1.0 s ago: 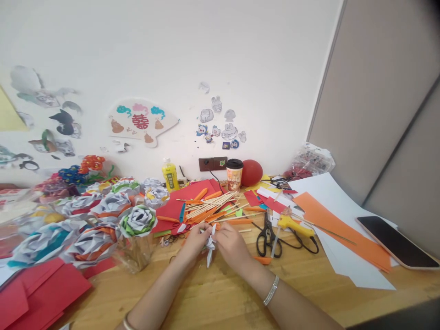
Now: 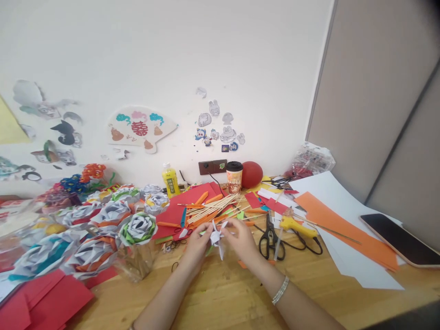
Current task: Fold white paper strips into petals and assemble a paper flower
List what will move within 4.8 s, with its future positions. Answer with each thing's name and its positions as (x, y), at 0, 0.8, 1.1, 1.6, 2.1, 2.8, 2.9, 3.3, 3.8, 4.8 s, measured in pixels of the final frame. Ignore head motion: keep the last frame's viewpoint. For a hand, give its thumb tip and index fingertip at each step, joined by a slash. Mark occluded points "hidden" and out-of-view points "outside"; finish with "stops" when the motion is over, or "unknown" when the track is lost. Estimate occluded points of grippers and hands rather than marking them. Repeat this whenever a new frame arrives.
white and green paper flower: (216, 237) (223, 238) (224, 234) (222, 236) (222, 233) (223, 257) (223, 256) (222, 254) (219, 258) (220, 246)
left hand: (215, 225)/(216, 230) (220, 233)/(222, 229) (221, 234)/(223, 229) (216, 236)/(220, 238) (218, 238)/(221, 241) (227, 244)/(224, 246) (226, 242)/(221, 245) (225, 240)/(219, 244) (226, 240)/(221, 246) (221, 233)/(218, 237)
right hand: (225, 229)/(222, 224) (224, 230)/(224, 228) (224, 230)/(225, 227) (221, 237)/(223, 236) (225, 236)/(222, 236) (222, 241)/(226, 241) (222, 244)/(226, 241) (222, 243)/(226, 238) (220, 246)/(224, 243) (226, 234)/(224, 235)

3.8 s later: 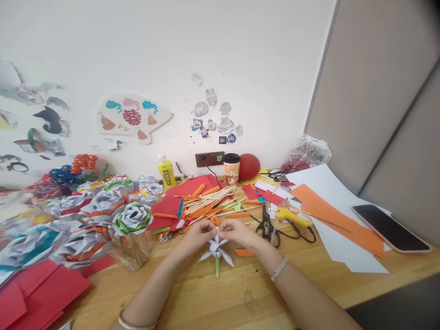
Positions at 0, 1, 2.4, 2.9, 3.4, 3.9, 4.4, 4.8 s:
white and green paper flower: (216, 247) (217, 236) (220, 253) (217, 247) (213, 242) stops
left hand: (222, 230)/(217, 236) (218, 223)/(214, 227) (219, 240)/(216, 243) (217, 231)/(214, 235) (218, 223)/(211, 229) stops
right hand: (217, 236)/(221, 233) (223, 224)/(221, 225) (220, 241)/(220, 238) (219, 237)/(217, 234) (218, 231)/(216, 239) (219, 232)/(213, 236) stops

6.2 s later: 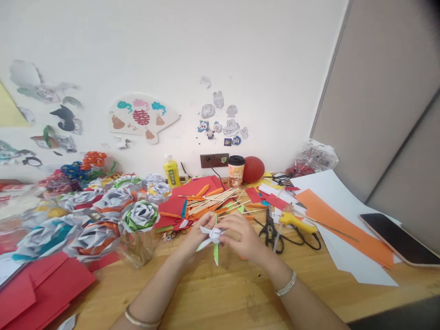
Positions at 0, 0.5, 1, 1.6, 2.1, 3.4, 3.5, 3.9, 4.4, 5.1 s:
white and green paper flower: (215, 236) (220, 219) (220, 221) (225, 231) (225, 230) (228, 226) (228, 226) (227, 227) (227, 236) (224, 248)
left hand: (218, 219)/(214, 226) (213, 216)/(209, 218) (222, 226)/(212, 218) (225, 237)/(226, 229) (226, 231)/(223, 232) (224, 228)/(227, 222) (223, 228)/(226, 222) (223, 228)/(224, 225) (227, 230)/(222, 229) (227, 238)/(225, 239)
right hand: (218, 239)/(214, 228) (226, 223)/(225, 213) (229, 227)/(223, 218) (227, 225)/(226, 221) (229, 223)/(230, 220) (227, 222)/(226, 220) (226, 223)/(227, 220) (227, 222)/(227, 221) (227, 229)/(231, 227) (225, 238)/(227, 235)

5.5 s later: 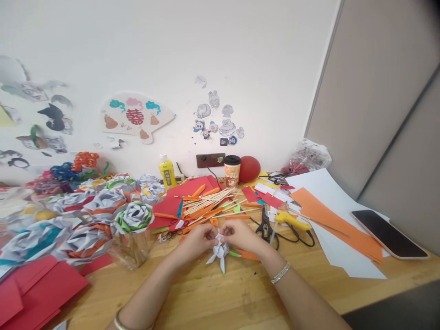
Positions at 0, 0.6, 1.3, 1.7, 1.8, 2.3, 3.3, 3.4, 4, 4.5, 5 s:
white and green paper flower: (220, 249) (220, 250) (220, 251) (216, 244) (215, 245) (211, 240) (205, 230) (207, 228) (214, 227) (213, 223) (220, 231)
left hand: (223, 241)/(220, 241) (220, 241)/(218, 243) (223, 242)/(218, 242) (221, 228)/(216, 235) (221, 227)/(215, 235) (214, 221)/(208, 229) (204, 213)/(205, 220) (204, 213)/(204, 212) (219, 226)/(219, 216) (214, 222)/(214, 216) (219, 232)/(223, 226)
right hand: (221, 241)/(220, 238) (223, 244)/(220, 239) (218, 243)/(218, 240) (218, 237)/(216, 236) (218, 238)/(217, 236) (216, 237)/(211, 238) (213, 231)/(204, 219) (215, 228)/(207, 217) (219, 225)/(213, 222) (220, 218)/(218, 221) (221, 218)/(220, 223)

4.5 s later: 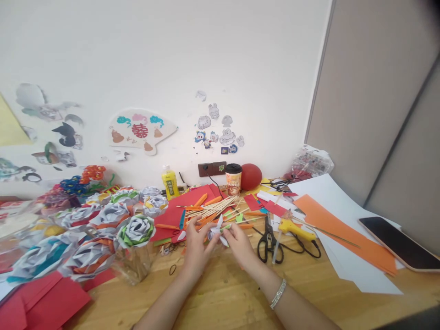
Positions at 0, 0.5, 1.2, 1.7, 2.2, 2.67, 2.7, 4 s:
white and green paper flower: (216, 234) (223, 242) (222, 239) (217, 228) (219, 227) (219, 227) (219, 227) (218, 236)
left hand: (216, 233)/(217, 226) (222, 243)/(225, 236) (221, 240)/(225, 235) (215, 236)/(212, 234) (216, 235)/(218, 231) (213, 233)/(215, 229) (213, 232)/(215, 227) (217, 240)/(223, 226)
right hand: (223, 229)/(221, 231) (223, 228)/(223, 234) (224, 230)/(224, 237) (223, 235)/(221, 229) (225, 231)/(222, 227) (224, 232)/(220, 230) (224, 232)/(221, 230) (224, 235)/(221, 243)

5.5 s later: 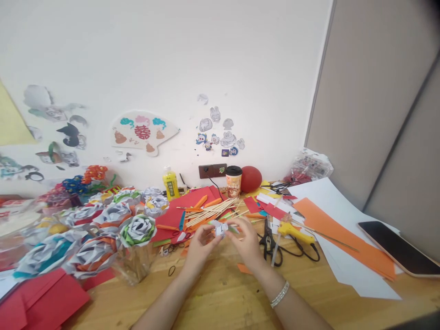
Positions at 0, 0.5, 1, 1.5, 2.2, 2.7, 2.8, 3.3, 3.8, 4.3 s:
white and green paper flower: (220, 229) (221, 236) (220, 246) (221, 244) (221, 262) (219, 258) (220, 258) (219, 260) (220, 264) (213, 255)
left hand: (222, 236)/(215, 230) (213, 233)/(214, 226) (218, 237)/(219, 235) (218, 237)/(217, 236) (221, 250)/(217, 249) (219, 247)/(217, 247) (220, 248)/(218, 248) (216, 250)/(218, 253) (217, 252)/(215, 253) (219, 235)/(214, 244)
right hand: (227, 230)/(225, 224) (225, 231)/(222, 228) (221, 235)/(220, 231) (223, 234)/(222, 232) (220, 247)/(221, 245) (222, 249)/(221, 244) (221, 248)/(223, 245) (221, 250)/(219, 250) (221, 251)/(218, 252) (217, 244)/(212, 245)

